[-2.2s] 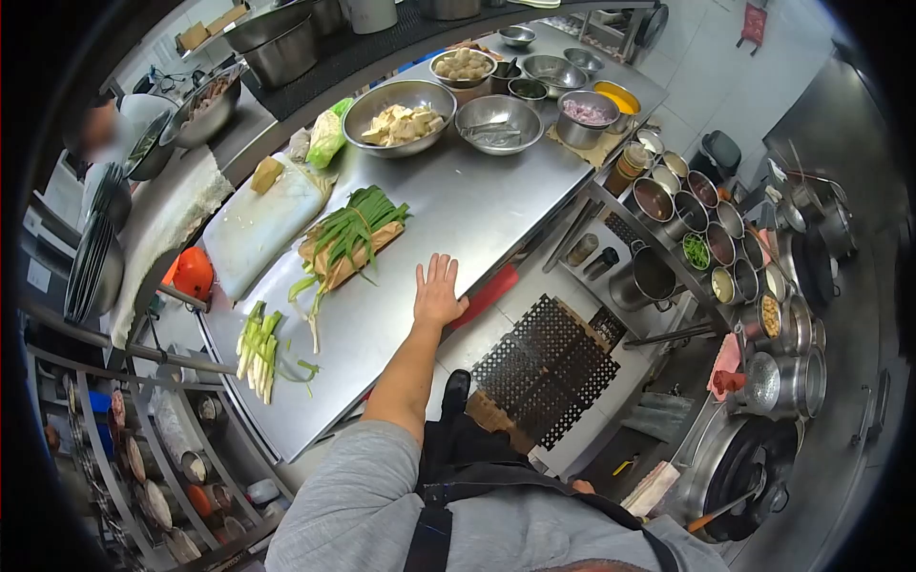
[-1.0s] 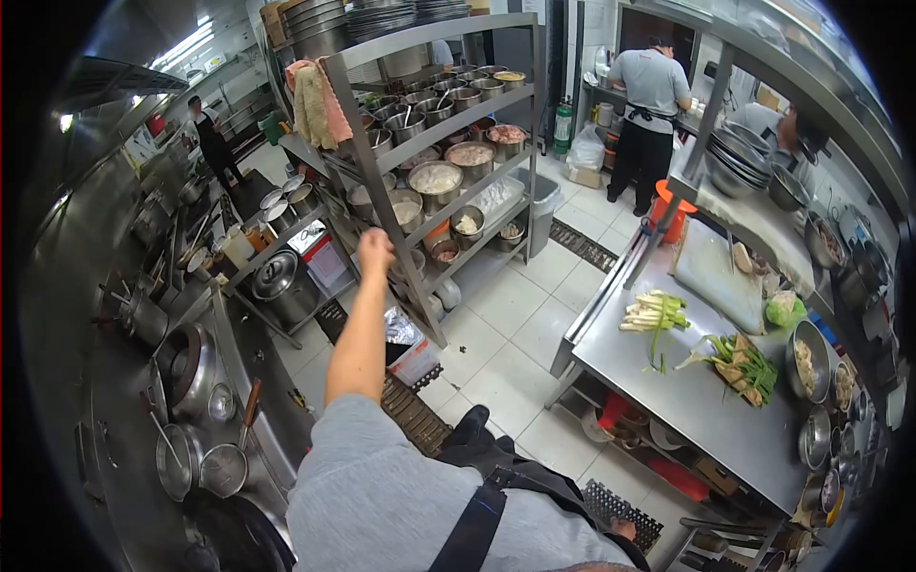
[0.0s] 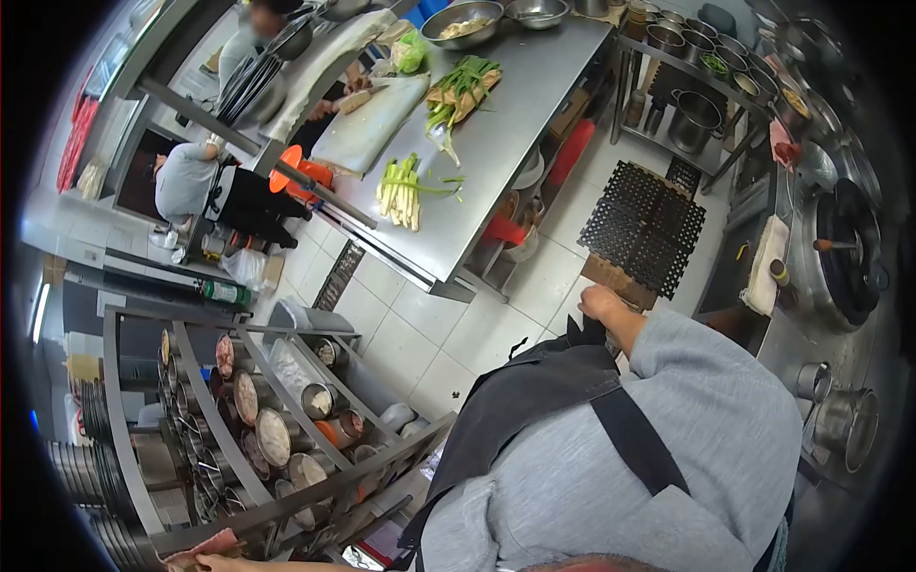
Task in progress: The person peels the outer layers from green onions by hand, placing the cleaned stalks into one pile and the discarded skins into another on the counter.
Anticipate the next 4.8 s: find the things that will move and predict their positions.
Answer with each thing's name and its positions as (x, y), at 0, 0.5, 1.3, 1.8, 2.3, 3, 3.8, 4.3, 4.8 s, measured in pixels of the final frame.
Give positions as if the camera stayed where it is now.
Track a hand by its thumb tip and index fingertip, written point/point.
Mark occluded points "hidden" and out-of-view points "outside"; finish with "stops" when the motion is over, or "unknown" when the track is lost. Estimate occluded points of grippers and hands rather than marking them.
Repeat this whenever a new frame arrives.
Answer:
green onion stalk: hidden hidden hidden hidden hidden hidden (420, 180) (419, 173) (436, 160)

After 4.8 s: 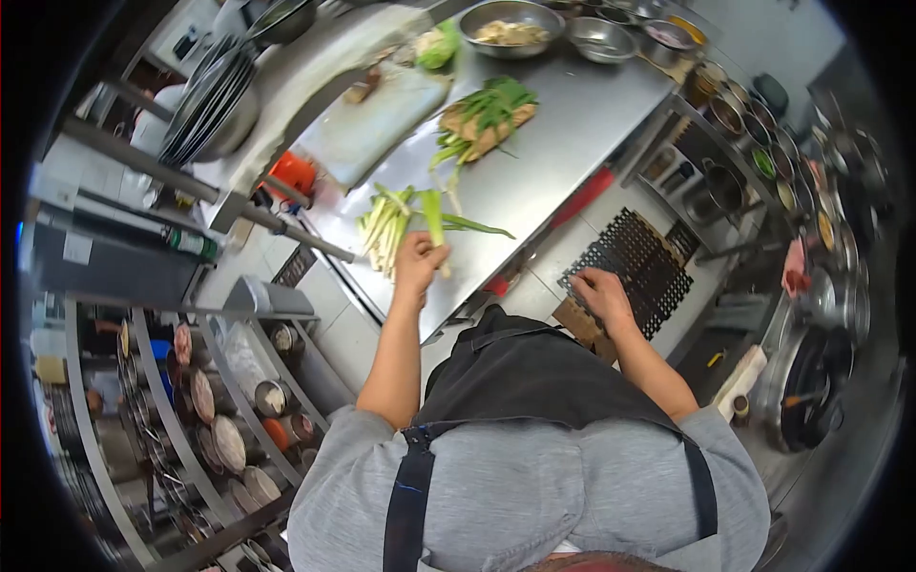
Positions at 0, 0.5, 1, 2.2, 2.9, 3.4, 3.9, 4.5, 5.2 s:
green onion stalk: (435, 232) (415, 218) (378, 216) (408, 200) (412, 201) (423, 199) (432, 202) (413, 207) (393, 210)
left hand: (447, 249)/(437, 242) (420, 234)/(411, 224) (370, 207)/(376, 210) (408, 210)/(413, 202) (410, 207)/(417, 197) (421, 208)/(425, 195) (425, 213)/(427, 199) (402, 211)/(418, 212) (385, 199)/(394, 198)
right hand: (575, 280)/(580, 279) (411, 201)/(415, 200) (401, 201)/(406, 198) (402, 178)/(406, 182) (414, 190)/(414, 192) (428, 185)/(429, 193) (431, 195)/(432, 201) (418, 196)/(419, 205) (407, 195)/(415, 202)

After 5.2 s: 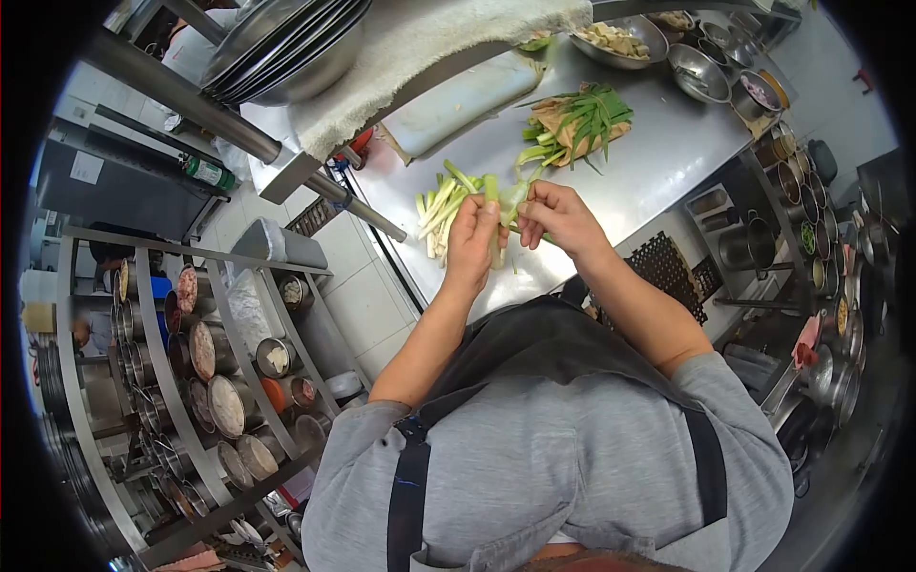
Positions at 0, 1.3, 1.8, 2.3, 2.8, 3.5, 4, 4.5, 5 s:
green onion stalk: hidden (474, 216) (484, 229) (478, 235) (454, 221) (486, 223) (480, 222) (456, 222) (480, 232)
left hand: (493, 204)/(500, 204) (465, 193)/(474, 196) (471, 198)/(477, 209) (461, 207)/(467, 218) (444, 201)/(455, 197) (479, 201)/(486, 194) (453, 201)/(471, 192) (470, 223)/(464, 223) (491, 237)/(485, 236)
right hand: (519, 206)/(524, 216) (518, 239)/(519, 231) (507, 257)/(501, 262) (503, 262)/(497, 267) (489, 256)/(484, 254) (513, 256)/(511, 249) (514, 240)/(505, 244) (565, 232)/(562, 228) (564, 241)/(561, 230)

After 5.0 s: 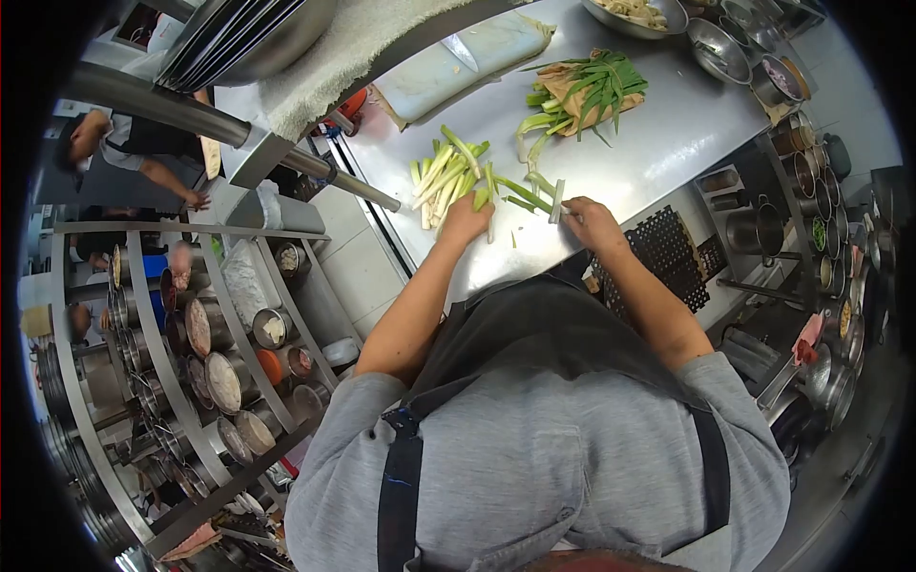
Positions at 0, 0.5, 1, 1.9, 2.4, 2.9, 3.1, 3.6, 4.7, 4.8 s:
green onion stalk: (491, 200) (516, 208) (521, 217) (448, 172) (464, 201) (473, 202) (476, 208) (478, 193) stops
green onion stalk: (478, 203) (489, 219) (471, 195) (404, 195) (415, 198) (426, 191) (425, 191) (430, 191) (432, 181) (436, 179)
left hand: (490, 208)/(483, 207) (512, 222)/(510, 217) (507, 185)/(506, 181) (397, 157)/(401, 158) (422, 161)/(431, 161) (436, 153)/(444, 151) (435, 157)/(446, 154) (456, 158)/(455, 150) (455, 160)/(450, 136) (459, 159)/(455, 134)
right hand: (567, 217)/(564, 204) (524, 180)/(524, 185) (520, 196)/(522, 198) (569, 184)/(562, 186) (529, 206)/(532, 200) (503, 217)/(497, 230) (507, 219)/(503, 236) (515, 205)/(518, 217) (516, 217)/(513, 200) (511, 219)/(508, 204)

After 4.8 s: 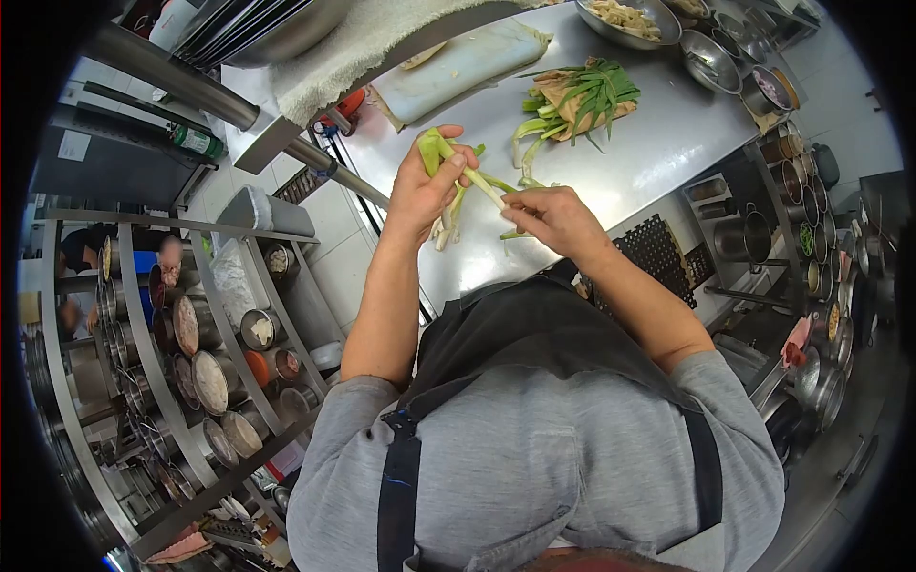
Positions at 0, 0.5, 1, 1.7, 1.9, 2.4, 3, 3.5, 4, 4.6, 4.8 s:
green onion stalk: (481, 182) (471, 180) (480, 195) (493, 199) (491, 194) (501, 188) (491, 191) (463, 178) (440, 209) (595, 176) (610, 171)
green onion stalk: (438, 174) (431, 181) (444, 184) (458, 190) (457, 190) (477, 204) (463, 206) (427, 189) (430, 214) (589, 173) (603, 170)
left hand: (461, 155)/(458, 132) (453, 158)/(453, 135) (474, 167)/(480, 151) (489, 172)/(492, 159) (488, 169)/(487, 158) (510, 194)/(503, 175) (493, 189)/(488, 176) (444, 164)/(445, 162) (438, 184)/(438, 184) (558, 207)/(555, 176) (532, 226)/(536, 202)
right hand: (510, 215)/(506, 202) (514, 209)/(505, 214) (507, 211)/(503, 211) (509, 205)/(504, 215) (507, 208)/(502, 216) (517, 200)/(519, 207) (518, 197)/(516, 201) (547, 204)/(548, 205) (546, 203)/(541, 190) (598, 199)/(598, 210) (613, 188)/(620, 197)

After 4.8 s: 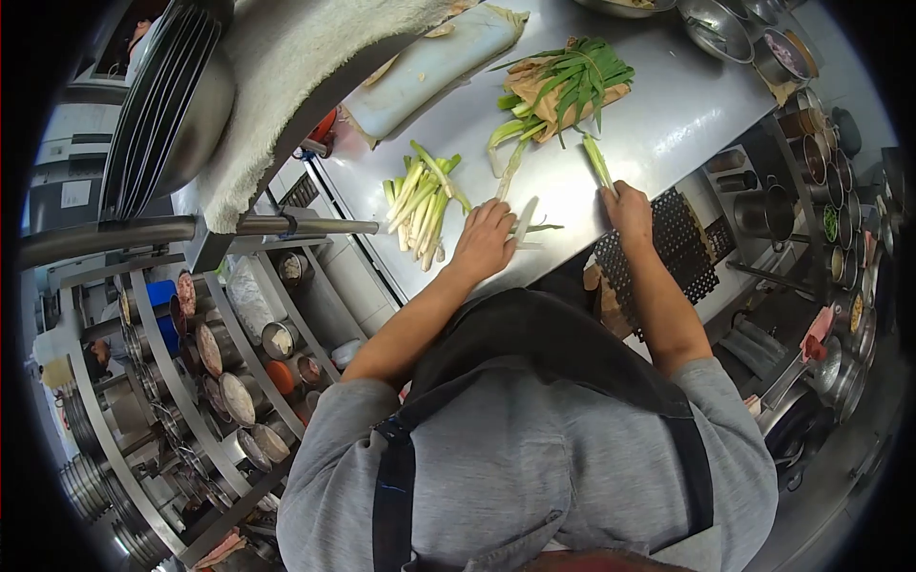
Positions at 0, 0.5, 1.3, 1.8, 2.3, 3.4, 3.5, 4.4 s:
green onion stalk: (435, 169) (435, 169) (438, 168) (445, 190) (421, 217) (386, 252) (392, 257) (409, 229)
left hand: (514, 242)/(516, 216) (495, 251)/(495, 230) (425, 150)/(415, 157) (435, 175)/(430, 179) (395, 213)/(396, 209) (370, 234)/(382, 236) (372, 233)/(385, 236) (362, 212)/(392, 202)
right hand: (604, 190)/(614, 198) (594, 195)/(602, 184) (549, 260)/(545, 246) (490, 233)/(492, 217) (477, 232)/(479, 233) (455, 248)/(442, 236) (449, 263)/(443, 254) (457, 268)/(449, 268)

